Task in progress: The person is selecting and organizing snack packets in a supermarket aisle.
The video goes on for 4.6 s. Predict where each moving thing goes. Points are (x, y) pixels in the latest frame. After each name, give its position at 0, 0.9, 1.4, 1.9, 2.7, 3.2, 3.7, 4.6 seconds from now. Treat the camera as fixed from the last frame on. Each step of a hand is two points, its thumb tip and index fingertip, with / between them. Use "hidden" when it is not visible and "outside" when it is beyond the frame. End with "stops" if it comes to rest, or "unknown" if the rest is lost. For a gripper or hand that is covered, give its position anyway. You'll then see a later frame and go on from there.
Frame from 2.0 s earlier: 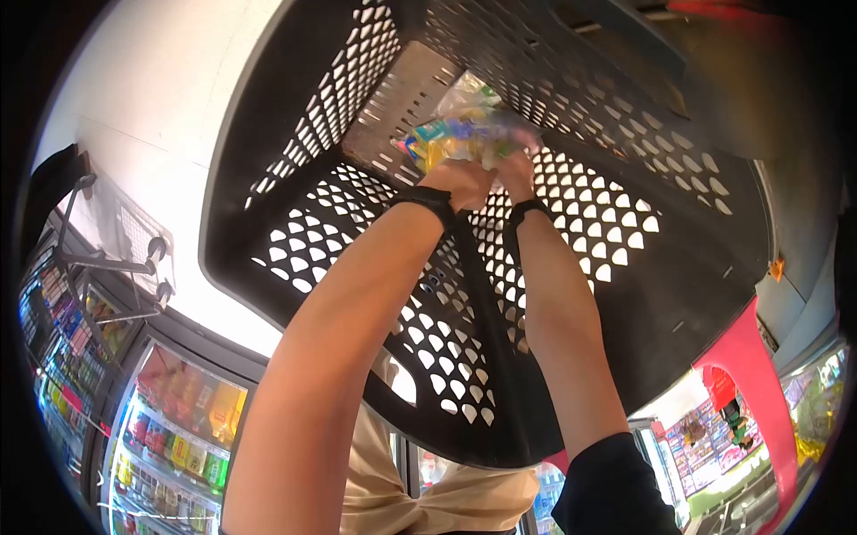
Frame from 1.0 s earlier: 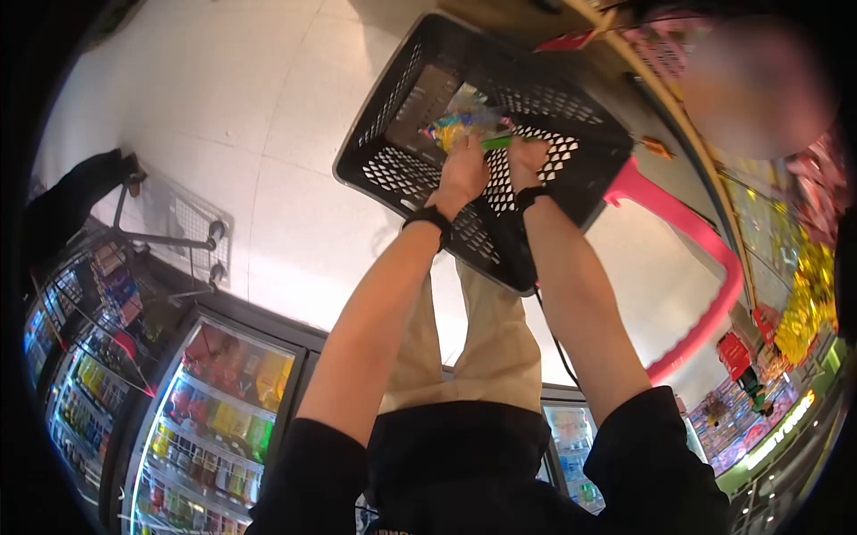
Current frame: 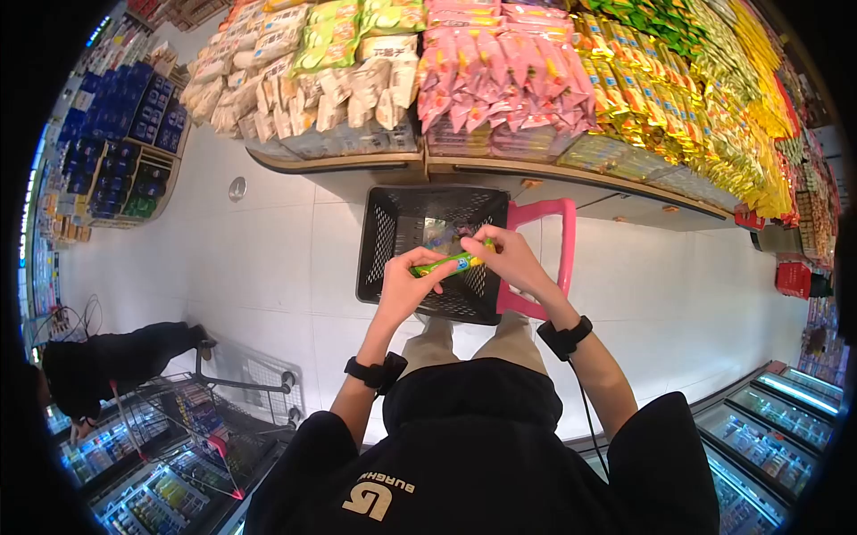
green corn snack packet: (453, 263) (713, 198) (736, 135) (722, 80) (721, 81) (722, 75) (725, 72) (714, 64)
left hand: (453, 267)/(448, 263) (707, 190)/(703, 179) (732, 129)/(727, 118) (707, 67)/(699, 62) (713, 63)/(709, 68) (707, 57)/(706, 65) (708, 56)/(708, 66) (700, 51)/(698, 44)
right hand: (466, 246)/(475, 251) (725, 195)/(717, 195) (747, 131)/(739, 129) (731, 79)/(723, 78) (734, 90)/(725, 85) (736, 80)/(735, 88) (738, 74)/(739, 81) (727, 86)/(731, 76)

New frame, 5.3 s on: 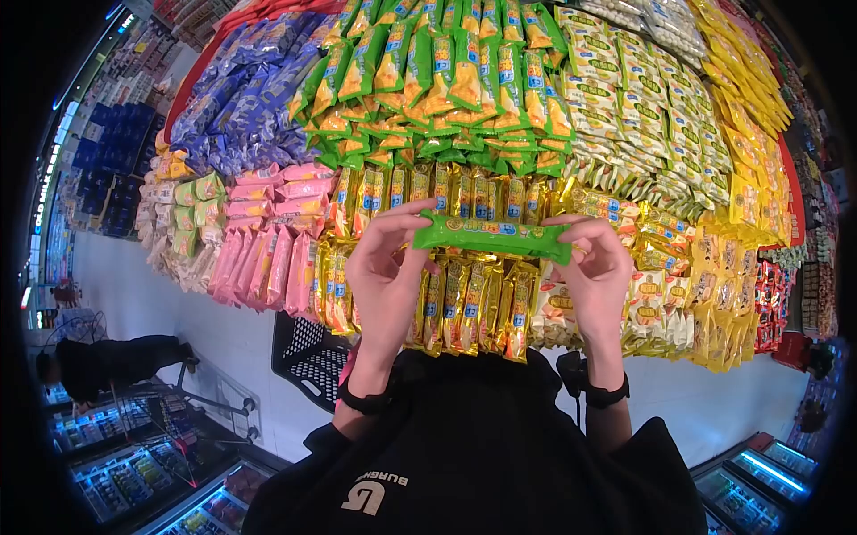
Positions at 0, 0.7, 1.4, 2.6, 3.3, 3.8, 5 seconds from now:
green corn snack packet: (491, 237) (493, 237) (491, 237) (476, 252) (469, 270) (474, 263) (461, 280)
left hand: (426, 233)/(426, 221) (422, 239)/(421, 222) (418, 236)/(421, 240) (389, 243)/(399, 254) (380, 248)/(396, 271) (392, 250)/(391, 242) (426, 266)/(420, 257)
right hand: (553, 252)/(563, 239) (548, 253)/(556, 230) (556, 248)/(562, 222) (545, 267)/(545, 242) (539, 264)/(545, 263) (545, 262)/(553, 239) (483, 303)/(499, 280)

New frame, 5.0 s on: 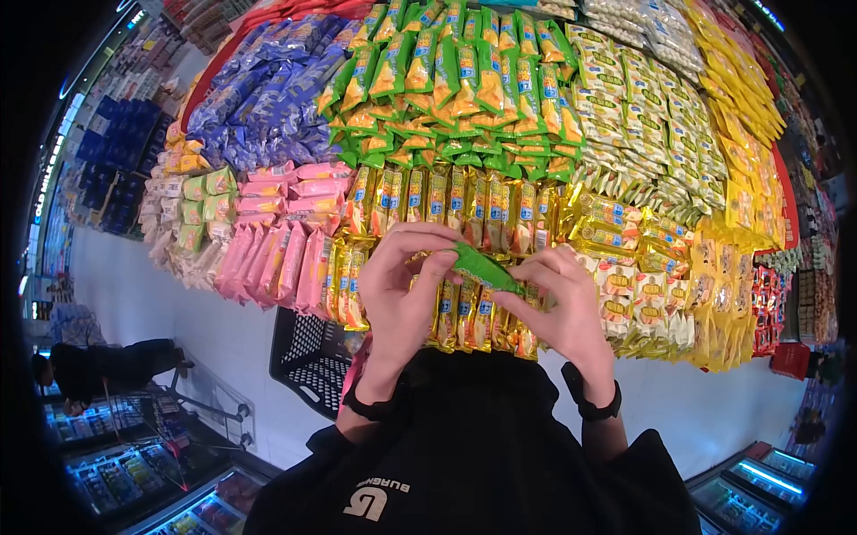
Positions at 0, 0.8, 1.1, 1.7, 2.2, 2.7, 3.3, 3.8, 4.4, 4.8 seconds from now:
green corn snack packet: (485, 269) (469, 276) (457, 278) (437, 271) (484, 288) (507, 280) (536, 255) (583, 103) (571, 110) (582, 107)
left hand: (455, 253)/(450, 244) (466, 296)/(456, 264) (455, 302)/(440, 259) (429, 284)/(395, 225) (475, 278)/(463, 257) (490, 291)/(478, 266) (526, 288)/(494, 207) (499, 290)/(504, 250) (582, 157)/(588, 131) (593, 144)/(594, 133)
right hand: (503, 294)/(518, 272) (451, 327)/(455, 307) (433, 330)/(438, 310) (457, 291)/(472, 260) (509, 275)/(514, 285) (524, 292)/(542, 273) (559, 297)/(565, 250) (589, 100)/(592, 79) (573, 89)/(575, 85) (580, 81)/(582, 74)

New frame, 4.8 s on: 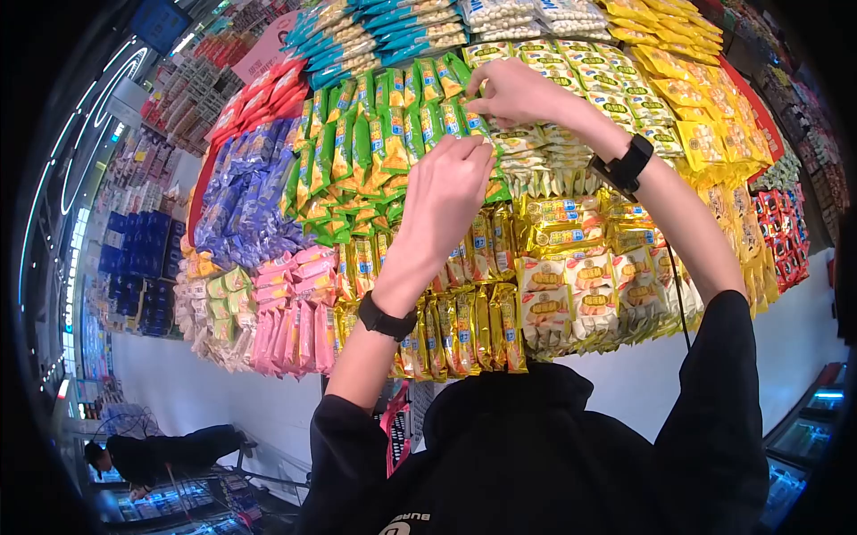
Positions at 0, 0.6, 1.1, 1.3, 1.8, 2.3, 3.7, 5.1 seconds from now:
left hand: (489, 163)/(485, 152) (483, 160)/(486, 151) (478, 160)/(479, 149) (483, 159)/(483, 151) (487, 158)/(487, 149) (463, 227)/(460, 199) (473, 241)/(484, 228) (493, 155)/(504, 158)
right hand: (472, 106)/(476, 96) (467, 109)/(475, 103) (466, 115)/(472, 100) (468, 118)/(475, 102) (470, 117)/(477, 114) (499, 114)/(496, 113) (498, 83)/(501, 89) (465, 101)/(490, 101)

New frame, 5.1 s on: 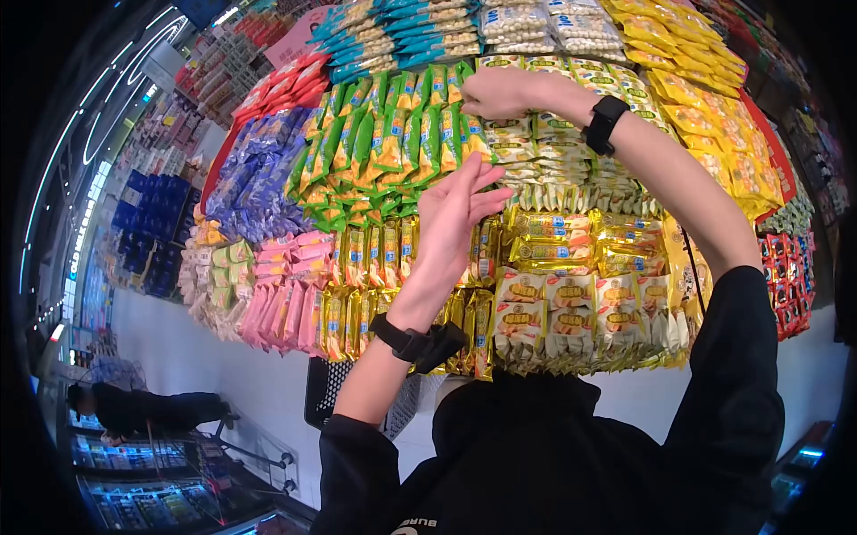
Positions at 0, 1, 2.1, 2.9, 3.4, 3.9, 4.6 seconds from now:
left hand: (476, 162)/(490, 166) (479, 169)/(486, 176) (478, 171)/(488, 176) (480, 169)/(488, 168) (481, 163)/(487, 166) (478, 158)/(487, 162) (344, 178)/(340, 171)
right hand: (466, 109)/(491, 111) (474, 110)/(482, 107) (472, 104)/(479, 102) (468, 106)/(470, 102) (467, 116)/(472, 105) (463, 125)/(465, 103) (398, 86)/(402, 74)

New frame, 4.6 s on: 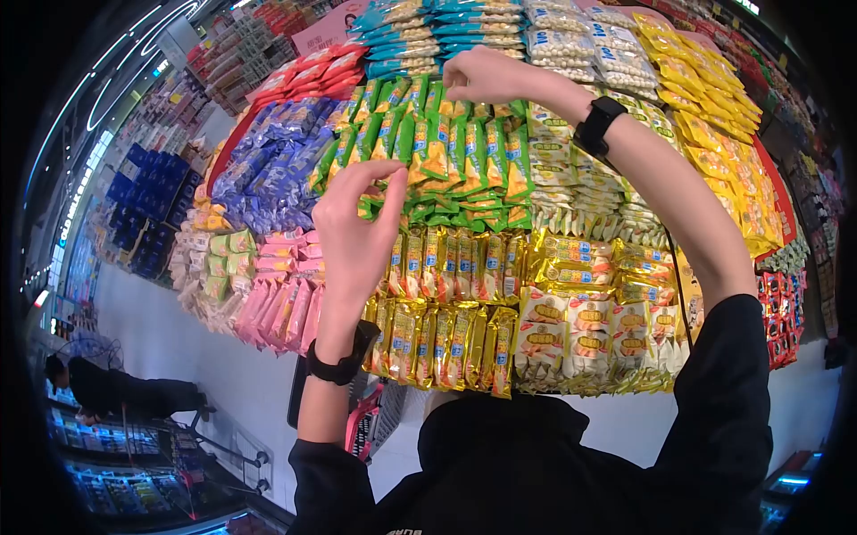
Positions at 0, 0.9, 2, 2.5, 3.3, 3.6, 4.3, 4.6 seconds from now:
left hand: (399, 177)/(396, 168) (375, 106)/(369, 89) (384, 105)/(377, 91) (405, 111)/(407, 100) (413, 112)/(409, 102) stops
right hand: (449, 91)/(453, 80) (388, 88)/(401, 93) (400, 81)/(423, 80) (414, 86)/(426, 89) (440, 84)/(461, 84) (444, 76)/(461, 80) (489, 99)/(504, 97) (493, 102)/(506, 101)

